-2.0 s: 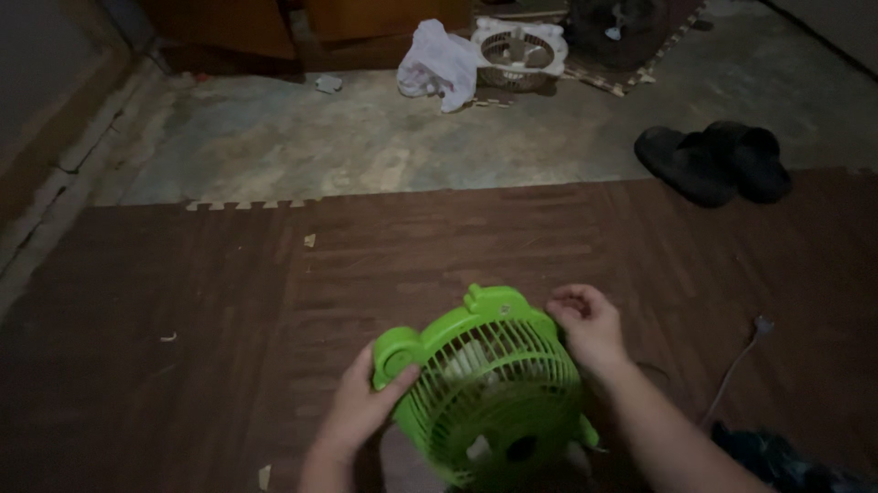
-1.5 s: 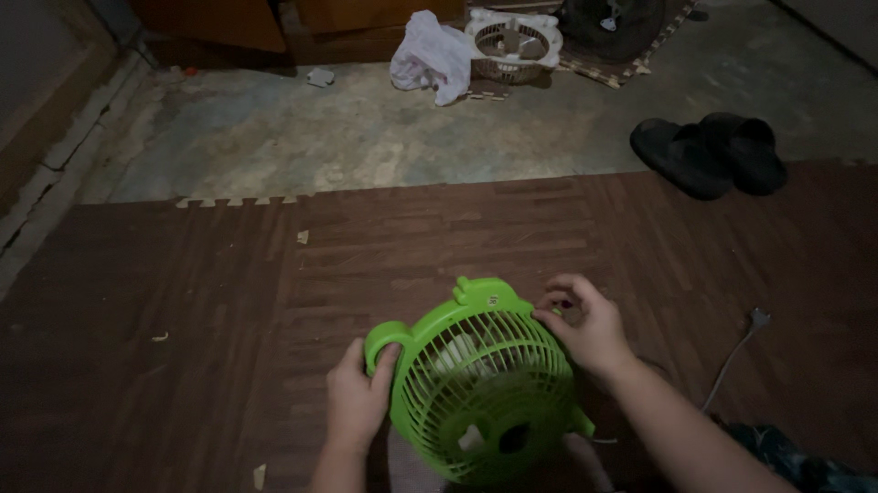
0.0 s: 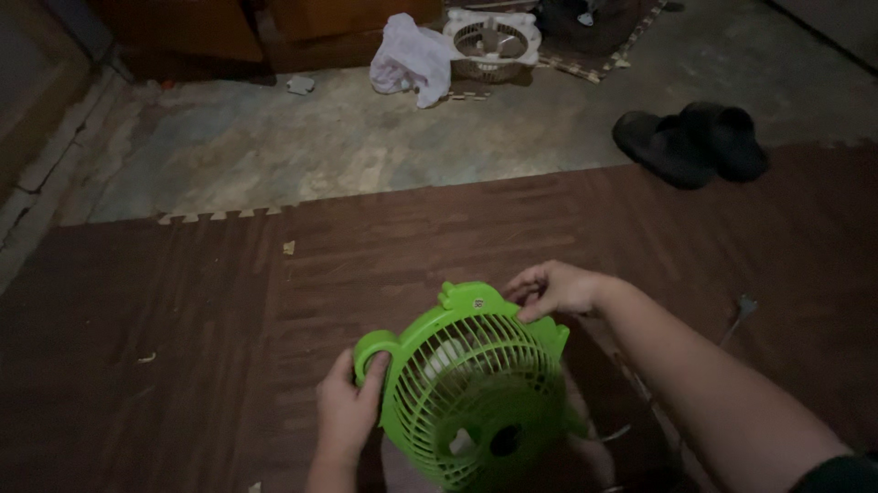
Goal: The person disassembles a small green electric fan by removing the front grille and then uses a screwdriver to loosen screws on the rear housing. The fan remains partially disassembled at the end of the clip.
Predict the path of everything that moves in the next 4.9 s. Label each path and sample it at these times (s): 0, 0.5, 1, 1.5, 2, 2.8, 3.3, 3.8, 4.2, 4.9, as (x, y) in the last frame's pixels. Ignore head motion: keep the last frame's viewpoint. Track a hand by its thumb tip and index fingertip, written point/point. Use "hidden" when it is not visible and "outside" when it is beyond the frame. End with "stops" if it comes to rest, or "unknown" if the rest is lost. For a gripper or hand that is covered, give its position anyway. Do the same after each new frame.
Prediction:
red-handled screwdriver: hidden hidden (624, 489) (634, 431) (647, 360) (626, 369) (623, 369) (614, 364) (629, 346) (642, 345)
left hand: (381, 355)/(373, 353) (380, 358)/(372, 361) (372, 362)/(368, 368) (372, 362)/(363, 366) (379, 363)/(371, 371) (379, 363)/(373, 377) (380, 363)/(374, 378) (382, 365)/(371, 370) (383, 367)/(373, 371) (385, 371)/(373, 379)
right hand: (518, 318)/(503, 293) (519, 319)/(503, 300) (614, 377)/(640, 375) (672, 443)/(668, 423) (701, 397)/(709, 384) (654, 395)/(663, 395) (654, 399)/(664, 388) (638, 399)/(640, 393) (674, 385)/(652, 353) (663, 383)/(654, 352)

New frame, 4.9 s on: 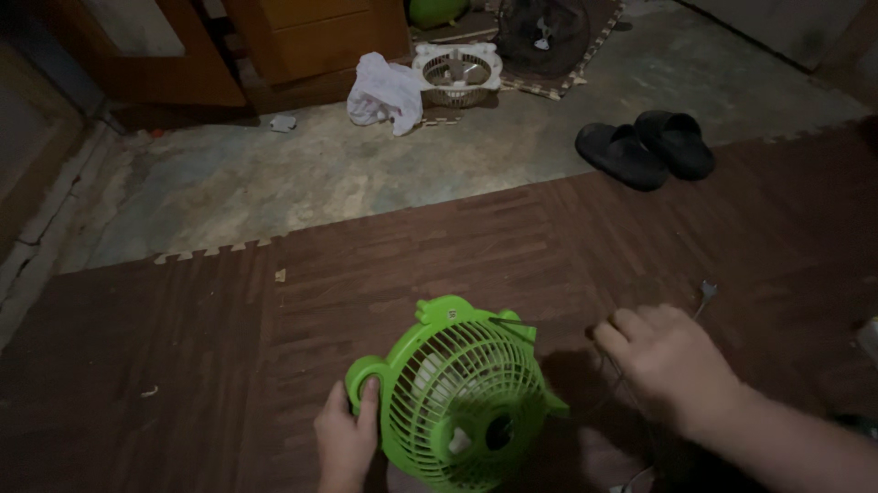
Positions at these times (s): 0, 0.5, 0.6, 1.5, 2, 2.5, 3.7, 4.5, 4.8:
small green electric fan: (462, 398) (457, 399) (457, 398) (468, 405) (471, 409) (465, 413) (473, 417) stops
red-handled screwdriver: (584, 333) (575, 343) (579, 350) (581, 367) (578, 347) (557, 381) (574, 357) (570, 370) (579, 364)
left hand: (371, 381)/(361, 390) (372, 385)/(355, 359) (374, 397)/(369, 358) (419, 384)/(401, 337) (452, 332)/(407, 308) (444, 333)/(400, 321) (450, 336)/(406, 322) (446, 343)/(412, 333) (450, 341)/(409, 324)
right hand: (611, 365)/(601, 339) (596, 357)/(616, 360) (591, 362)/(610, 360) (592, 386)/(601, 365) (611, 376)/(585, 347) (573, 392)/(582, 374) (583, 365)/(598, 379) (593, 373)/(605, 389) (625, 394)/(602, 360)

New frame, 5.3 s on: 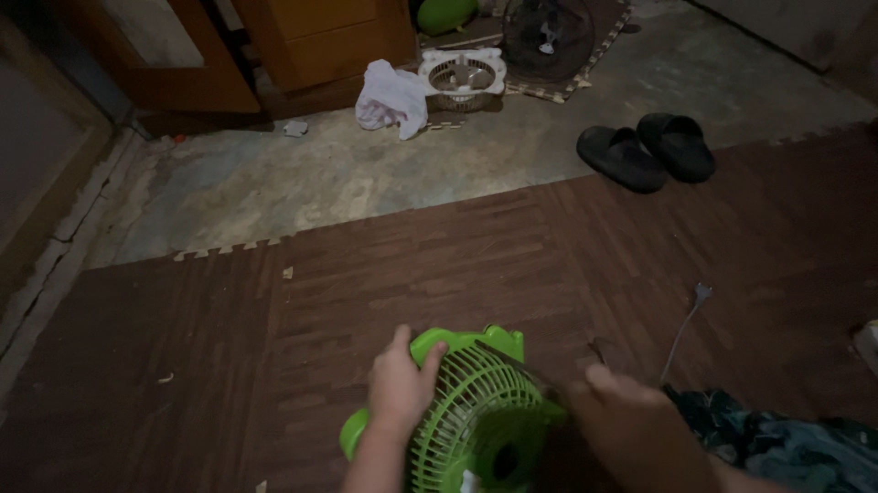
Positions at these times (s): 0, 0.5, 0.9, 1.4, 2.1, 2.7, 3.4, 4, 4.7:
red-handled screwdriver: (551, 386) (568, 366) (560, 383) (556, 388) (567, 371) (559, 377) (569, 358) (560, 378) (571, 360)
right hand: (580, 390)/(580, 384) (613, 398)/(588, 373) (595, 417)/(580, 378) (579, 402)/(578, 363) (598, 400)/(595, 376) (573, 390)/(580, 373) (607, 399)/(578, 357) (590, 383)/(597, 380) (580, 374)/(595, 388)

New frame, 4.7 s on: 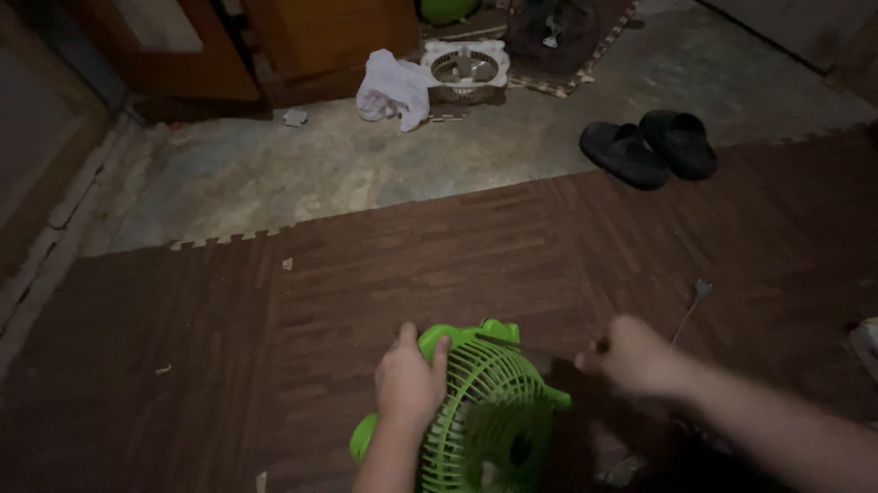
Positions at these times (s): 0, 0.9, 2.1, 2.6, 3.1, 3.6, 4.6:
small green electric fan: (473, 414) (432, 425) (436, 414) (431, 383) (440, 378) (444, 389) (447, 400)
red-handled screwdriver: (573, 352) (617, 389) hidden hidden hidden hidden (588, 372)
left hand: (443, 342)/(416, 340) (380, 362)/(371, 358) (462, 348)/(447, 345) (434, 339)/(424, 339) (424, 330)/(413, 329) stops
right hand: (581, 366)/(596, 381) (646, 408)/(641, 401) (535, 322)/(530, 317) (541, 313)/(532, 308) (546, 316)/(537, 314) (486, 316)/(484, 291) (459, 336)/(466, 299)

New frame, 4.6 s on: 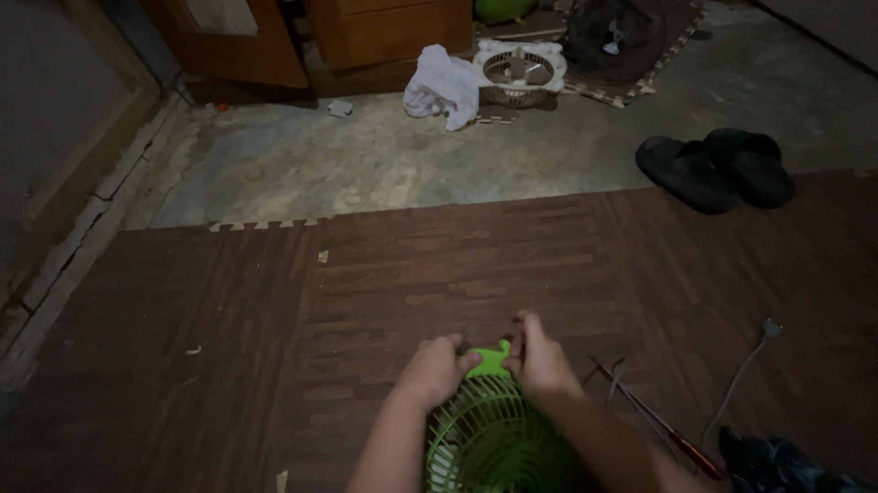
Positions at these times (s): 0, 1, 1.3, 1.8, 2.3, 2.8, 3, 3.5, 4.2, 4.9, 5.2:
small green electric fan: (494, 430) (495, 434) (496, 438) (515, 441) (516, 442) (516, 441) (518, 442) (521, 450) (517, 469) stops
red-handled screwdriver: (656, 418) (659, 421) (665, 410) (644, 427) (635, 430) (637, 427) (639, 430) (644, 432) (639, 413) (637, 421) (639, 423)
left hand: (480, 354)/(465, 347) (480, 357)/(466, 352) (482, 357)/(466, 346) (504, 356)/(483, 343) (507, 360)/(488, 349) (508, 360)/(489, 354) (508, 360)/(490, 355) (509, 362)/(488, 346) (511, 369)/(495, 358) stops
right hand: (508, 360)/(518, 320) (691, 458)/(694, 441) (682, 429)/(682, 420) (686, 460)/(680, 435) (664, 459)/(662, 437) (665, 457)/(663, 433) (665, 460)/(662, 434) (667, 462)/(672, 440) (652, 456)/(648, 427) (676, 459)/(676, 430) (676, 465)/(654, 424)

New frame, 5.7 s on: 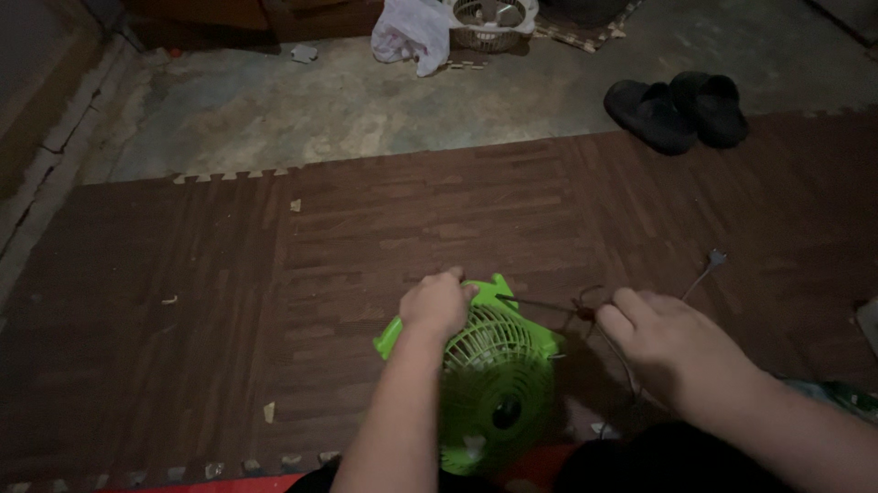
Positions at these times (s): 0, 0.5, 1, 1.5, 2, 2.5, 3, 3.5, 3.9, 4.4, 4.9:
small green electric fan: (479, 374) (480, 376) (480, 376) (481, 378) (479, 375) (480, 375) (466, 390) (473, 393) (473, 391) (463, 376) (472, 356)
red-handled screwdriver: (579, 311) (578, 317) (578, 330) (580, 327) (579, 325) (578, 317) (558, 341) (568, 335) (553, 344) (552, 332) (549, 299)
left hand: (475, 288)/(459, 280) (477, 288)/(461, 282) (477, 287)/(460, 278) (475, 288)/(460, 280) (475, 286)/(460, 276) (473, 284)/(460, 271) (501, 288)/(487, 276) (499, 291)/(488, 285) (494, 294)/(472, 296) (466, 300)/(450, 301) (457, 277)/(439, 271)
right hand: (622, 349)/(598, 319) (607, 353)/(603, 330) (609, 364)/(608, 354) (617, 366)/(596, 336) (604, 342)/(599, 314) (599, 349)/(603, 321) (597, 378)/(593, 358) (587, 358)/(595, 337) (570, 384)/(572, 372) (572, 381)/(571, 358) (591, 349)/(561, 295)

